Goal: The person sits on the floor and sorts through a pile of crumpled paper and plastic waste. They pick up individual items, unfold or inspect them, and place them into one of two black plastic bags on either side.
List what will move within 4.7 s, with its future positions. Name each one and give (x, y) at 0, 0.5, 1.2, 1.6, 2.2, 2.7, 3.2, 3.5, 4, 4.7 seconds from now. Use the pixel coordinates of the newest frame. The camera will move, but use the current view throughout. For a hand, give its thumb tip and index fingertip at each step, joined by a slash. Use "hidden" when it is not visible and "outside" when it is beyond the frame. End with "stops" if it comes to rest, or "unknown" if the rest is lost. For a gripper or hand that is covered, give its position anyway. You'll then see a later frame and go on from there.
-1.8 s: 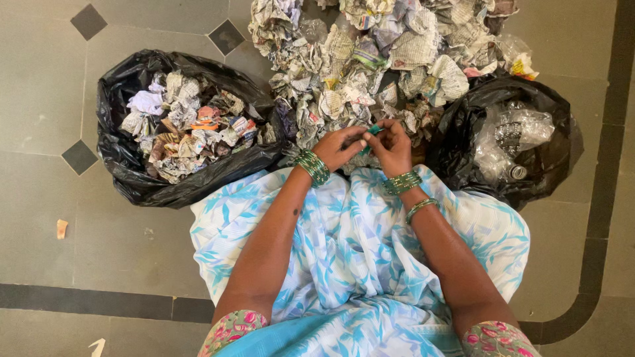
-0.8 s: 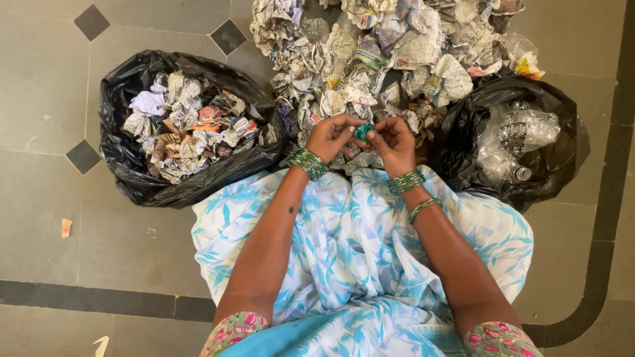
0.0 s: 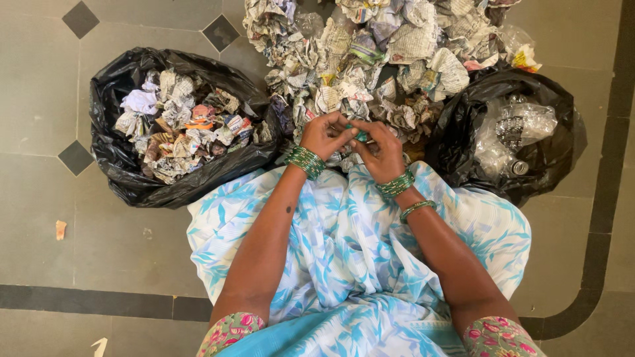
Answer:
green plastic piece: (355, 132) (518, 104) (483, 112) (491, 111) stops
newspaper sheet with yellow corner: hidden hidden (368, 162) (368, 162) (363, 146) (359, 144) (366, 130) (364, 130) (355, 136) (355, 135)
left hand: (355, 131)/(350, 130) (369, 164)/(378, 150) (389, 210)/(381, 198) (374, 193)/(370, 188) (343, 168)/(342, 157) (356, 187)/(353, 184) (348, 127)/(351, 124) (360, 132)/(353, 109) (343, 124)/(333, 112) (336, 116)/(330, 134)
right hand: (354, 142)/(353, 122) (516, 112)/(519, 94) (481, 117)/(488, 102) (448, 111)/(446, 101) (367, 148)/(365, 120) (357, 160)/(351, 149) (371, 137)/(374, 124) (375, 125)/(375, 116) (357, 141)/(366, 118) (355, 142)/(359, 120)

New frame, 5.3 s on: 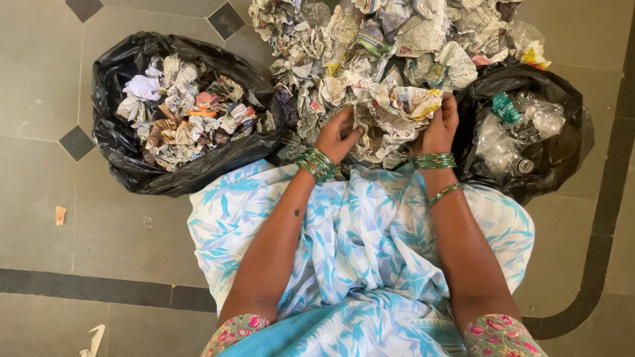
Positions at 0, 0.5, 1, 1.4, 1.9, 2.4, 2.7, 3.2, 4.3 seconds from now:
newspaper sheet with yellow corner: (390, 119) (382, 134) (348, 105) (346, 103) (338, 88) (356, 86) (385, 84) (402, 94) (397, 96)
left hand: (362, 130)/(353, 104) (366, 137)/(362, 108) (329, 100)/(327, 95) (319, 97)/(321, 90) (262, 89)/(247, 90) (247, 85)/(231, 86) (267, 89)/(240, 78) (295, 82)/(281, 63) (263, 82)/(250, 60)
right hand: (432, 102)/(433, 95) (403, 107)/(407, 102) (376, 116)/(387, 105) (371, 132)/(382, 96) (420, 112)/(422, 98) (464, 103)/(469, 75) (492, 94)/(520, 65) (505, 91)/(522, 67) (518, 97)/(547, 87)

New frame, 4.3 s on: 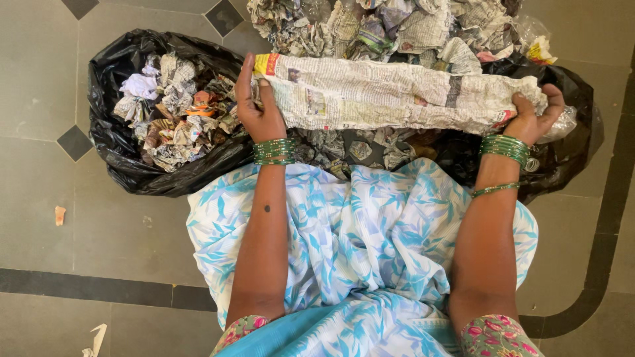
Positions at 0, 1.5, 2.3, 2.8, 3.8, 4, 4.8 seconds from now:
newspaper sheet with yellow corner: (397, 94) (373, 117) (370, 132) (377, 110) (353, 111) (356, 115) (377, 120)
left hand: (262, 81)/(249, 59) (349, 128)/(362, 87) (336, 117)/(335, 75) (377, 127)/(342, 80) (326, 99)/(327, 90) (349, 113)/(349, 90) (372, 123)/(375, 101)
right hand: (519, 95)/(549, 85) (375, 131)/(389, 92) (387, 112)/(384, 109) (415, 95)/(406, 96) (384, 125)/(375, 125) (379, 130)/(363, 118) (387, 106)/(392, 119)

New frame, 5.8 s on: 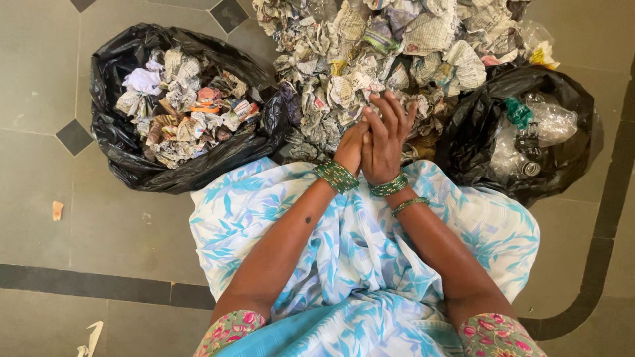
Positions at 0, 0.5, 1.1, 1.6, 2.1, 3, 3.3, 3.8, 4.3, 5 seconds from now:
newspaper sheet with yellow corner: hidden hidden (360, 144) (355, 142) (193, 75) (164, 109) stops
crumpled clear plastic piece: hidden hidden hidden hidden hidden hidden hidden hidden (400, 69) (372, 121)
left hand: (364, 119)/(381, 115) (355, 118)/(356, 91) (351, 117)/(373, 114) (347, 113)/(356, 131) (208, 77)/(206, 92) (343, 117)/(336, 95) (350, 123)/(347, 106) (351, 124)/(351, 112) (356, 122)/(353, 108) (359, 116)/(357, 128)
right hand: (367, 130)/(366, 109) (351, 147)/(346, 138) (366, 128)/(364, 111) (364, 124)/(365, 94) (376, 112)/(385, 88) (371, 105)/(372, 76) (353, 31)/(340, 9) (370, 33)/(360, 14) (419, 78)/(422, 57) (383, 127)/(385, 124)

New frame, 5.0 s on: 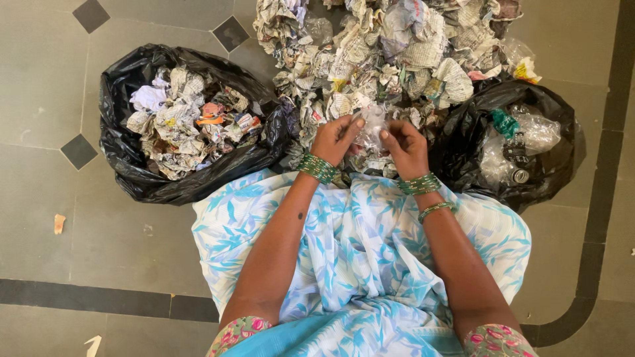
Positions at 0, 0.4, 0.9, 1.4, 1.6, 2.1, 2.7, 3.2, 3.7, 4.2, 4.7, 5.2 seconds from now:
crumpled clear plastic piece: (372, 129) (368, 131) (373, 132) (363, 133) (365, 137) (373, 132) (373, 141) (368, 137) (366, 139) (367, 137) (361, 142) (506, 110)
left hand: (360, 124)/(358, 136) (359, 127)/(358, 132) (362, 134)/(366, 126) (356, 136)/(354, 124) (362, 143)/(358, 130) (362, 134)/(369, 122) (370, 147)/(375, 130) (365, 141)/(370, 127) (359, 143)/(365, 126) (365, 143)/(366, 128) (361, 132)/(361, 134) (408, 163)/(420, 146)
right hand: (383, 134)/(385, 132) (375, 138)/(375, 110) (387, 138)/(377, 126) (374, 138)/(379, 111) (372, 139)/(374, 127) (378, 135)/(384, 126) (374, 138)/(380, 135) (378, 136)/(375, 131) (374, 137)/(370, 123) (374, 136)/(369, 122) (364, 145)/(364, 123) (514, 113)/(510, 103)

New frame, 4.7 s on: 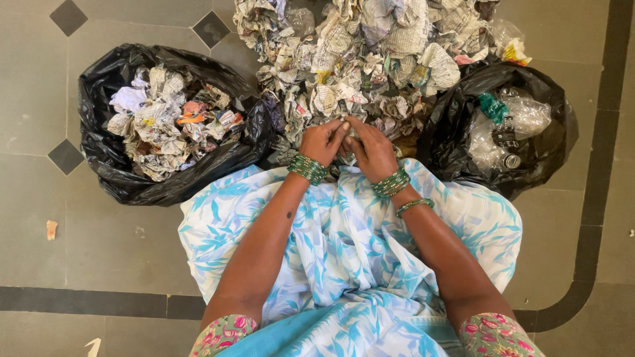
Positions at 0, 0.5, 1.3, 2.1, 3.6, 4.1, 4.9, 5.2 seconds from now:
crumpled clear plastic piece: (347, 137) (489, 99) hidden (471, 163) stops
crushed clear plastic cup: (300, 21) (300, 21) (300, 21) (300, 21) (371, 115) (353, 122) (357, 129) (352, 136)
left hand: (347, 127)/(348, 129) (395, 156)/(407, 139) (425, 185)/(429, 150) (332, 125)/(331, 105) (346, 131)/(355, 119) (349, 129)/(344, 111) (346, 134)/(346, 124) (349, 137)/(351, 132)
right hand: (350, 140)/(350, 117) (499, 102)/(495, 92) (454, 134)/(462, 124) (325, 38)/(313, 24) (369, 138)/(385, 126) (347, 147)/(364, 112) (353, 136)/(354, 126) (363, 136)/(350, 122)

